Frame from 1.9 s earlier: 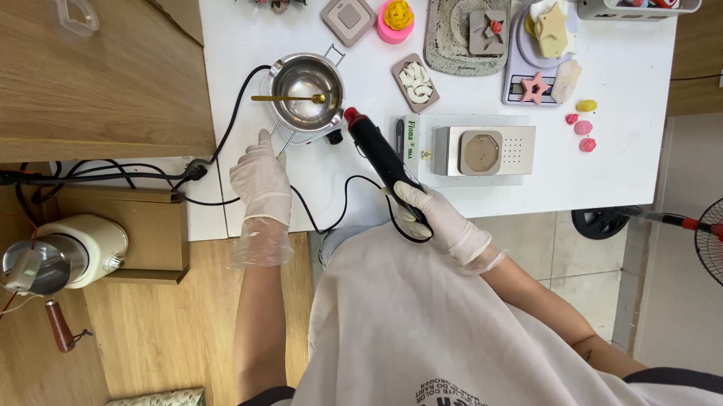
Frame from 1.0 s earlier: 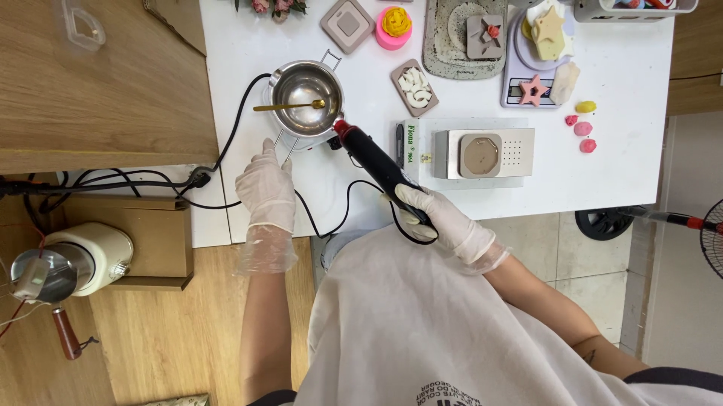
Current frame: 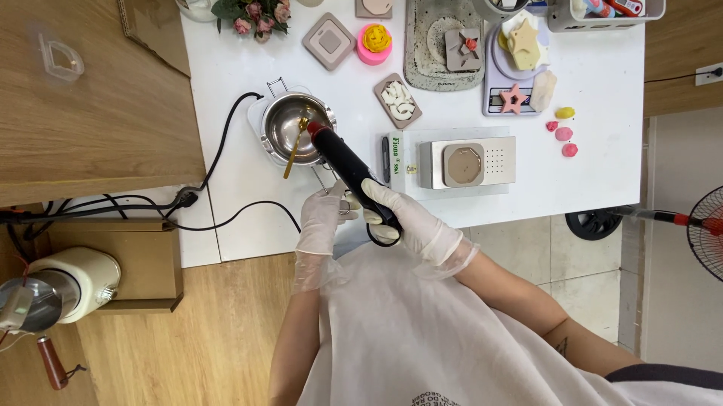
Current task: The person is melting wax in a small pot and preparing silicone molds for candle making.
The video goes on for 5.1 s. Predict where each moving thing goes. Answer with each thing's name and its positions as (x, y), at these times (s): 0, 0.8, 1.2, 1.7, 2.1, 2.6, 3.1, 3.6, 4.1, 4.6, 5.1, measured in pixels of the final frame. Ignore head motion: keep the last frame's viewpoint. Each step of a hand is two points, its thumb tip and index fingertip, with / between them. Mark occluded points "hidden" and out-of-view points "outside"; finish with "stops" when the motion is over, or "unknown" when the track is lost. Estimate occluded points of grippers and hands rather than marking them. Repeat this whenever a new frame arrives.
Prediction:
black and red heat gun: (345, 166) (367, 158) (353, 167) (339, 163) (333, 166) (325, 168) (320, 165) (318, 160) (336, 157) (331, 160) (332, 163)
small steel melting pot: (297, 129) (295, 129) (288, 127) (297, 122) (306, 121) (317, 122) (307, 124) (307, 124) (303, 125) (303, 124) (297, 127)
left hand: (342, 181)/(347, 195) (337, 182)/(340, 193) (336, 177)/(345, 189) (348, 190)/(351, 192) (351, 191)/(357, 197) (349, 186)/(361, 191) (345, 193)/(360, 180) (337, 191)/(359, 183) (348, 195)/(350, 198) (335, 192)/(346, 193) (330, 193)/(344, 189)
right hand: (368, 182)/(349, 204) (386, 165)/(360, 189) (372, 172)/(349, 195) (353, 179)/(331, 196) (342, 193)/(321, 201) (331, 191)/(312, 199) (326, 181)/(303, 193) (325, 180)/(305, 194) (345, 173)/(320, 185) (341, 179)/(318, 192) (341, 179)/(324, 193)

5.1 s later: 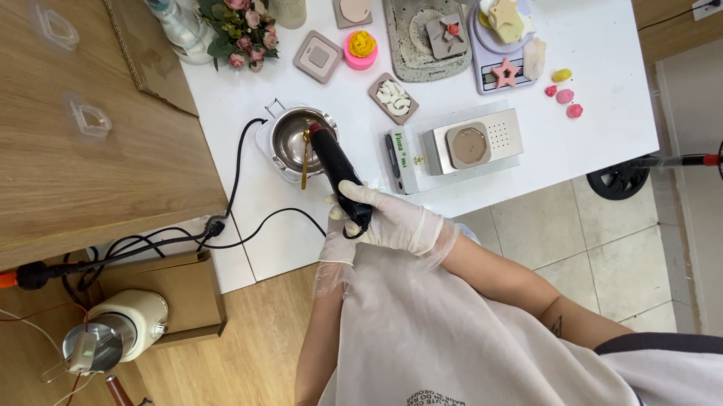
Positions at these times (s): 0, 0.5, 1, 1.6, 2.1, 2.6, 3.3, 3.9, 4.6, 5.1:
black and red heat gun: (338, 171) (335, 189) (368, 196) (386, 192) (385, 174) (386, 137) (351, 136) (348, 145) (353, 150) (353, 150)
left hand: (344, 198)/(357, 192) (346, 207)/(351, 200) (336, 202)/(342, 194) (327, 207)/(336, 200) (319, 209)/(327, 200) (320, 202)/(325, 203) (315, 194)/(324, 193) (316, 190)/(326, 190) (294, 228)/(262, 219) (394, 229)/(392, 216)
right hand: (348, 185)/(335, 200) (353, 205)/(342, 222) (386, 218)/(390, 232) (406, 216)/(410, 228) (407, 210)/(394, 213) (383, 174)/(393, 165) (358, 178)/(376, 148) (361, 191)/(379, 148) (453, 209)/(459, 174) (547, 141)/(532, 132)

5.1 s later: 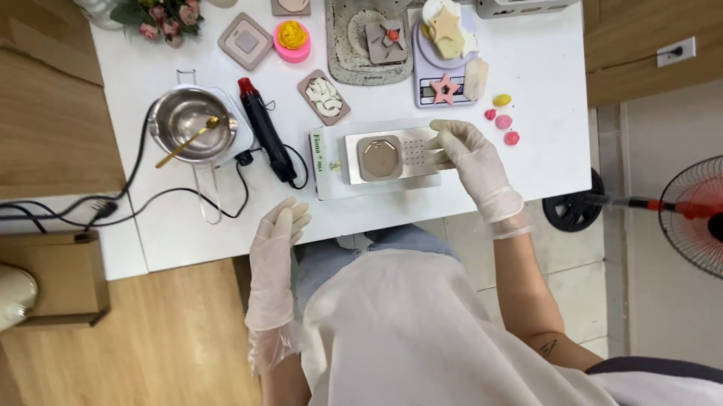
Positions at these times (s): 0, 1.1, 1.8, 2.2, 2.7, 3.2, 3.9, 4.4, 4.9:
taupe square mold with octagonal cavity: (380, 158) (382, 161) (389, 164) (408, 160) (426, 160) (424, 152) (424, 152) (424, 152) hidden
left hand: (285, 212)/(291, 201) (341, 177)/(343, 170) (357, 167)/(360, 164) (378, 164)/(379, 161) (393, 165)/(391, 163) (357, 176)/(360, 170) (336, 216)/(337, 206) (229, 310)/(233, 290) (192, 376)/(197, 357)
right hand: (443, 136)/(434, 128) (418, 148)/(408, 148) (418, 148)/(410, 150) (434, 148)/(425, 149) (448, 149)/(437, 149) (471, 128)/(460, 128) (439, 128)/(427, 121) (252, 224)/(237, 214) outside

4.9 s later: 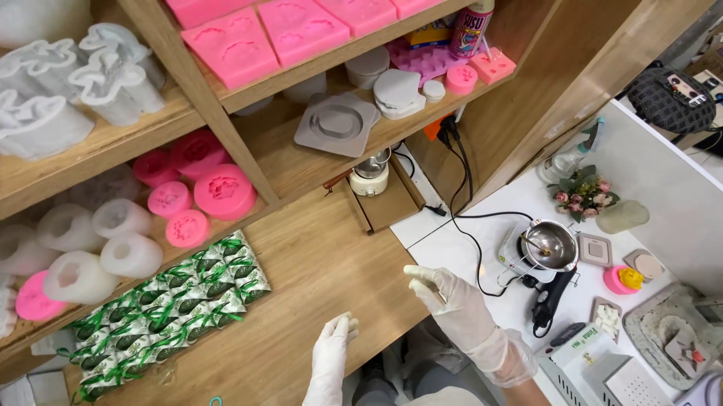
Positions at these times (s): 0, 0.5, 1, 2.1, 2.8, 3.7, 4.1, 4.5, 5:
translucent white cylindrical silicone mold: (78, 276) (78, 276) (78, 276) (78, 276) (78, 276) (78, 276) (78, 276) (78, 276) (147, 250)
translucent white cylindrical silicone mold: (120, 219) (120, 219) (120, 219) (120, 219) (120, 219) (120, 219) (120, 219) (224, 170) (294, 187)
left hand: (343, 320)/(348, 316) (388, 242)/(390, 235) (348, 199)/(339, 172) (341, 161)/(325, 135) (346, 167)/(336, 140) (326, 196)/(296, 189) (314, 234)/(294, 224) (189, 209)/(91, 196) (166, 231)/(75, 234)
right hand: (415, 289)/(412, 269) (434, 196)/(432, 179) (455, 92)/(452, 69) outside (347, 211)/(320, 191) (268, 225)/(241, 180) (214, 173)/(198, 149) (210, 170)/(197, 155) (246, 195)/(244, 156)

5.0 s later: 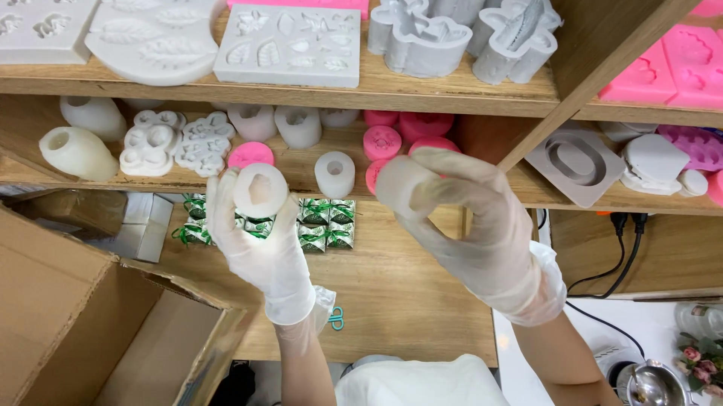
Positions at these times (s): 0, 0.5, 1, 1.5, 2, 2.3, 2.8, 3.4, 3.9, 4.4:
translucent white cylindrical silicone mold: (260, 191) (368, 249) (569, 286) (644, 343) (550, 324) (541, 323) (532, 314) hidden hidden (498, 347)
translucent white cylindrical silicone mold: (406, 186) (486, 228) (660, 292) outside (566, 346) (560, 343) (540, 331) hidden hidden (512, 367)
translucent white cylindrical silicone mold: (298, 124) (298, 124) (298, 124) (298, 124) (298, 124) (298, 124) (298, 124) (298, 124) (298, 124) (262, 131)
left hand: (298, 200)/(234, 179) (377, 247)/(322, 235) (532, 315)/(517, 260) (606, 358)/(621, 315) (534, 335)/(542, 311) (528, 336)/(525, 309) (513, 331)/(516, 290) (469, 315)/(449, 290) (324, 272)/(289, 251) (324, 181)/(278, 158)
right hand: (398, 213)/(428, 188) (459, 248)/(508, 224) (572, 292)/(714, 263) (669, 379)/(720, 361) (547, 340)/(564, 329) (542, 339)/(555, 329) (528, 335)/(543, 324) (478, 324)/(487, 299) (299, 184)/(299, 151) (253, 136)/(290, 134)

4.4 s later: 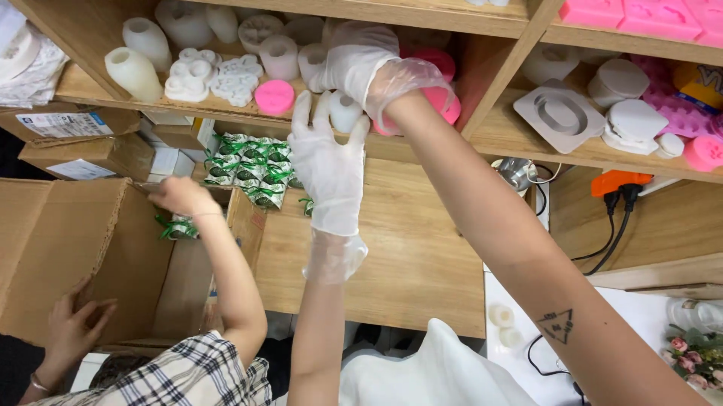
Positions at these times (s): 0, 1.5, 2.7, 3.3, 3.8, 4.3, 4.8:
translucent white cylindrical silicone mold: (316, 64) (467, 156) (572, 234) (632, 239) (608, 233) (481, 215) (481, 284)
translucent white cylindrical silicone mold: (279, 56) (279, 56) (445, 171) (562, 187) (515, 202) (418, 260) (286, 64)
left hand: (366, 124)/(327, 94) (252, 49)/(199, 28) (450, 177)/(414, 121) (561, 200)/(582, 125) (519, 214)/(515, 143) (425, 263)/(389, 217) (315, 72)/(266, 28)
right hand: (307, 70)/(341, 74) (439, 168)/(495, 135) (530, 249)/(614, 216) (585, 245)/(680, 232) (559, 237)/(650, 223) (452, 232)/(486, 194) (465, 295)/(505, 258)

